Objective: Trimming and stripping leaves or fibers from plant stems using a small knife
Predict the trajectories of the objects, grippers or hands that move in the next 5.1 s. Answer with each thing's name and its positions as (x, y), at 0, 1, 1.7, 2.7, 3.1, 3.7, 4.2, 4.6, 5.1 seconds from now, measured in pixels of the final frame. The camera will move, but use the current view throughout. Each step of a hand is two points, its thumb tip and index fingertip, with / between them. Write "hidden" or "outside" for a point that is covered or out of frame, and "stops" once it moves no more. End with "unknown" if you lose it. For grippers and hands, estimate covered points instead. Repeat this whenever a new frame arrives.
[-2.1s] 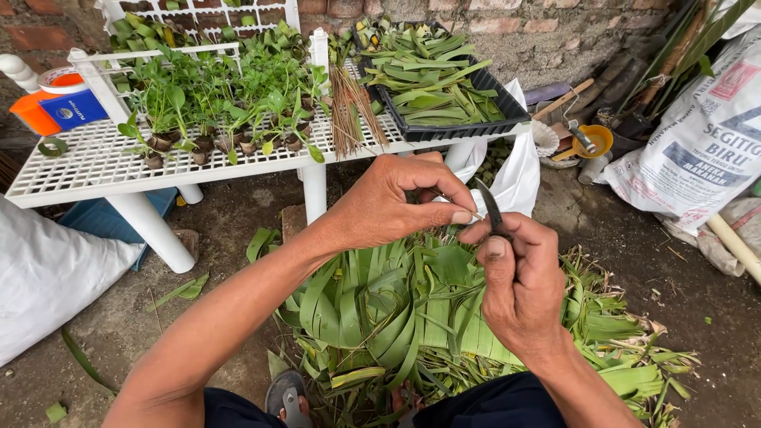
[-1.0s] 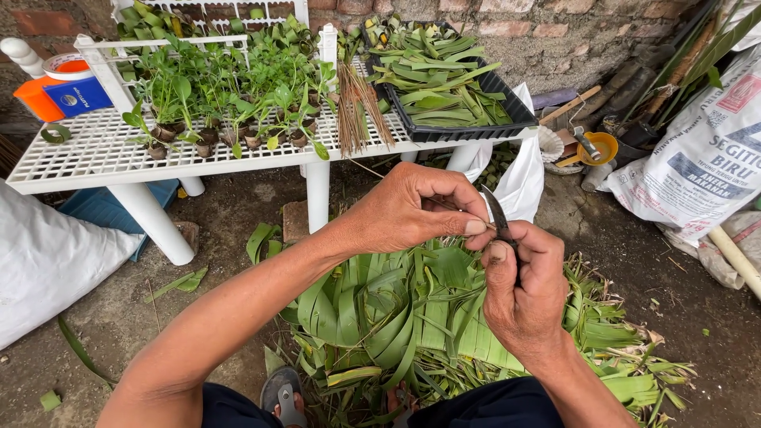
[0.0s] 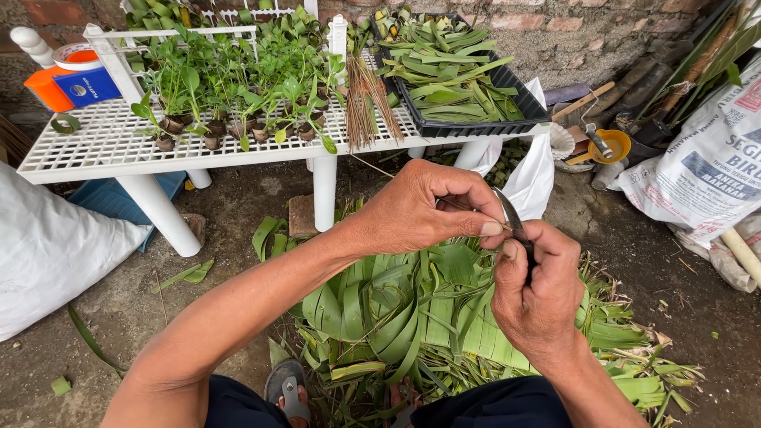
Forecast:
small black-handled knife: (516, 226) (504, 229) (524, 226) (540, 212) (536, 206) (522, 212) (520, 215) (519, 228) (527, 219)
thin brown stick: (428, 191) (419, 188) (442, 193) (475, 200) (481, 201) (495, 205) (508, 209) (500, 212) (514, 209)
left hand: (491, 232)/(497, 230) (490, 230)/(490, 229) (487, 218)/(493, 212) (483, 211)/(491, 206) (485, 211)/(494, 201) (487, 209)/(489, 209) (484, 198)/(495, 192) (488, 199)/(490, 202) (493, 201)/(499, 182)
right hand: (509, 242)/(531, 226) (502, 240)/(510, 228) (515, 240)/(535, 223) (528, 235)/(552, 211) (522, 229)/(544, 208) (509, 232)/(523, 203) (516, 230)/(525, 203) (518, 231)/(518, 217) (522, 229)/(535, 207)

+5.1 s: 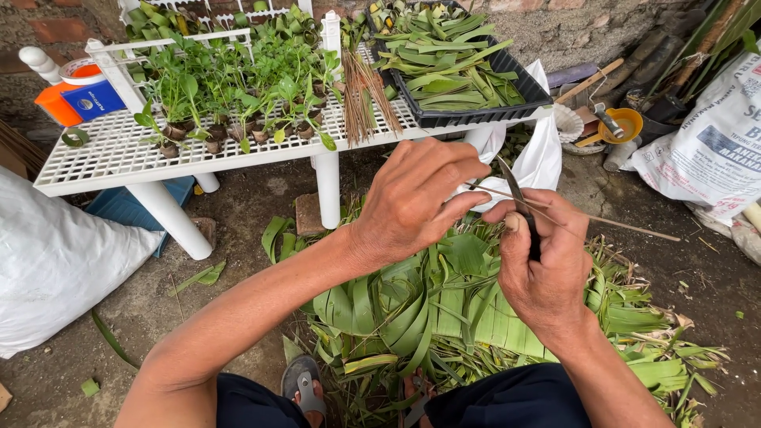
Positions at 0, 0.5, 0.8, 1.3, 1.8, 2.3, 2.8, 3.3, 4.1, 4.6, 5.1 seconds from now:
small black-handled knife: (521, 204) (523, 201) (525, 202) (518, 205) (527, 215) (499, 198) (529, 194) (516, 201) (515, 204) (511, 207) (502, 208)
thin brown stick: (505, 195) (501, 199) (507, 196) (506, 201) (509, 184) (503, 195) (524, 191) (491, 196) (492, 200) (492, 202) (498, 208)
left hand: (483, 188)/(488, 168) (484, 216)/(496, 189) (476, 194)/(482, 193) (474, 195)/(480, 196) (498, 216)/(503, 229) (514, 218)/(518, 236) (506, 226)/(506, 238) (470, 202)/(479, 197) (470, 203)/(480, 202) (469, 208)/(480, 207) (473, 211)/(483, 216)
right hand: (516, 214)/(528, 192) (518, 216)/(528, 194) (518, 217)/(528, 191) (512, 218)/(513, 195) (511, 207)/(526, 186) (497, 223)/(528, 186) (521, 209)/(529, 185) (507, 224)/(519, 191) (506, 224)/(516, 201) (499, 228)/(508, 201) (493, 229)/(506, 205)

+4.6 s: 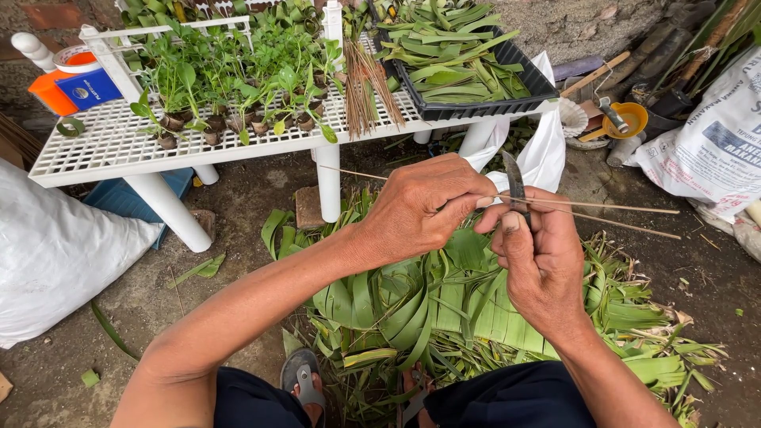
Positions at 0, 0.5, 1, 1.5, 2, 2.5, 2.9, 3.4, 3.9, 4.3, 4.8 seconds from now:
small black-handled knife: (518, 200) (509, 200) (532, 200) (512, 203) (511, 197) (517, 194) (556, 187) (493, 197) (419, 84) (444, 89) (450, 203)
thin brown stick: (499, 195) (506, 200) (520, 197) (518, 204) (527, 192) (504, 173) (497, 188) (356, 43) (301, 3) (312, 44) (382, 95)
left hand: (476, 200)/(487, 200) (480, 204)/(490, 209) (477, 197)/(487, 195) (483, 207)/(492, 210) (478, 206)/(491, 208) (474, 193)/(487, 190) (471, 200)/(484, 199) (365, 69)/(368, 52) (300, 8)/outside (301, 20)/(304, 13) (368, 55)/(373, 46)
right hand: (506, 221)/(516, 194) (500, 222)/(514, 197) (518, 221)/(540, 194) (506, 224)/(518, 197) (505, 218)/(514, 196) (515, 210)/(518, 196) (527, 192)/(536, 184) (471, 210)/(471, 225) (413, 102)/(430, 112) (430, 113)/(438, 86) (418, 216)/(409, 212)

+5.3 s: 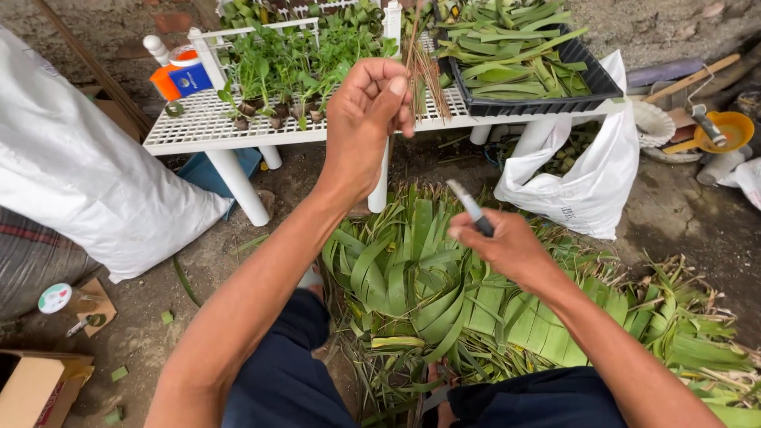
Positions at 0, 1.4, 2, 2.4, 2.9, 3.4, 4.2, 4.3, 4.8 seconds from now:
small black-handled knife: (477, 216) (504, 193) (495, 201) (513, 198) (498, 203) (492, 197) (520, 192) (513, 195) (477, 215)
thin brown stick: (409, 65) (351, 145) (342, 144) (386, 139) (359, 180) (355, 184) (360, 132) (356, 137) (354, 140)
left hand: (407, 88)/(409, 80) (352, 142)/(349, 131) (321, 129)/(319, 125) (376, 157)/(378, 155) (434, 190)/(440, 190) (432, 185)/(440, 185) (353, 142)/(341, 120) (356, 140)/(355, 130) (344, 134)/(347, 128)
right hand: (458, 231)/(452, 231) (474, 197)/(476, 174) (463, 221)/(460, 211) (489, 200)/(485, 198) (476, 199)/(473, 194) (479, 193)/(476, 192) (493, 205)/(488, 206) (487, 208)/(482, 209) (464, 232)/(457, 235)

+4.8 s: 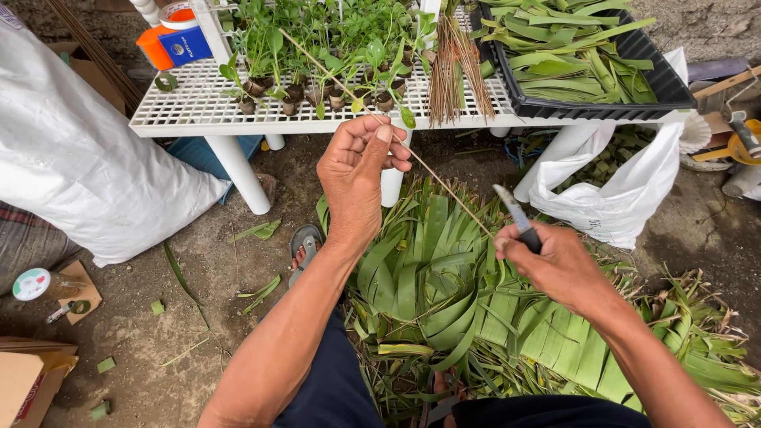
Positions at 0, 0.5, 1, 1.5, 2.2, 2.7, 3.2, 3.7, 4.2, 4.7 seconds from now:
small black-handled knife: (523, 228) (537, 230) (542, 230) (560, 218) (564, 231) (565, 231) (606, 233) (592, 231) (523, 253) (529, 244)
thin brown stick: (391, 133) (392, 140) (397, 142) (415, 122) (401, 204) (412, 241) (414, 225) (499, 212) (388, 162) (385, 142)
left hand: (384, 128)/(388, 120) (378, 129)/(378, 121) (382, 129)/(381, 123) (391, 137)/(397, 139) (503, 225)/(507, 226) (511, 223)/(522, 232) (509, 225)/(528, 223) (497, 203)/(508, 198) (353, 123)/(348, 124) (366, 123)/(364, 118)
right hand: (507, 246)/(497, 249) (511, 251)/(504, 249) (514, 249)/(508, 249) (532, 235)/(531, 234) (538, 235)/(534, 234) (554, 223)/(547, 227) (570, 230)/(554, 242) (545, 230)/(541, 216) (495, 266)/(478, 263) (496, 268)/(488, 265)

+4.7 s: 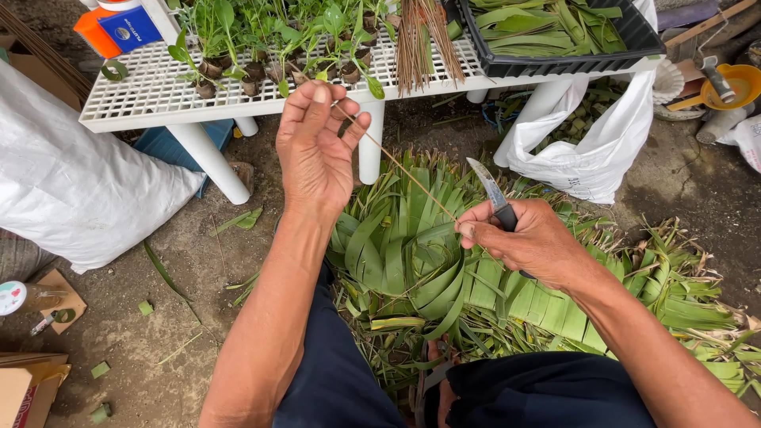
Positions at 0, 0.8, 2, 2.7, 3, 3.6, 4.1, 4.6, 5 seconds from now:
small black-handled knife: (501, 204) (582, 172) (531, 193) (535, 194) (540, 197) (547, 193) (550, 210) (601, 186) (606, 183)
thin brown stick: (342, 112) (418, 177) (401, 134) (428, 147) (450, 158) (427, 145) (428, 166) (410, 177) (439, 157)
left hand: (319, 92)/(317, 87) (458, 167)/(478, 162) (392, 124)/(391, 115) (425, 147)/(430, 140) (447, 162)/(450, 158) (428, 148)/(431, 150) (451, 179)/(463, 174) (424, 182)/(441, 173) (439, 164)/(447, 159)
right hand: (469, 232)/(462, 230) (527, 176)/(526, 160) (493, 217)/(489, 223) (497, 223)/(488, 220) (497, 219)/(491, 218) (507, 223)/(494, 216) (510, 215)/(507, 203) (549, 182)/(551, 171) (540, 185)/(542, 169)

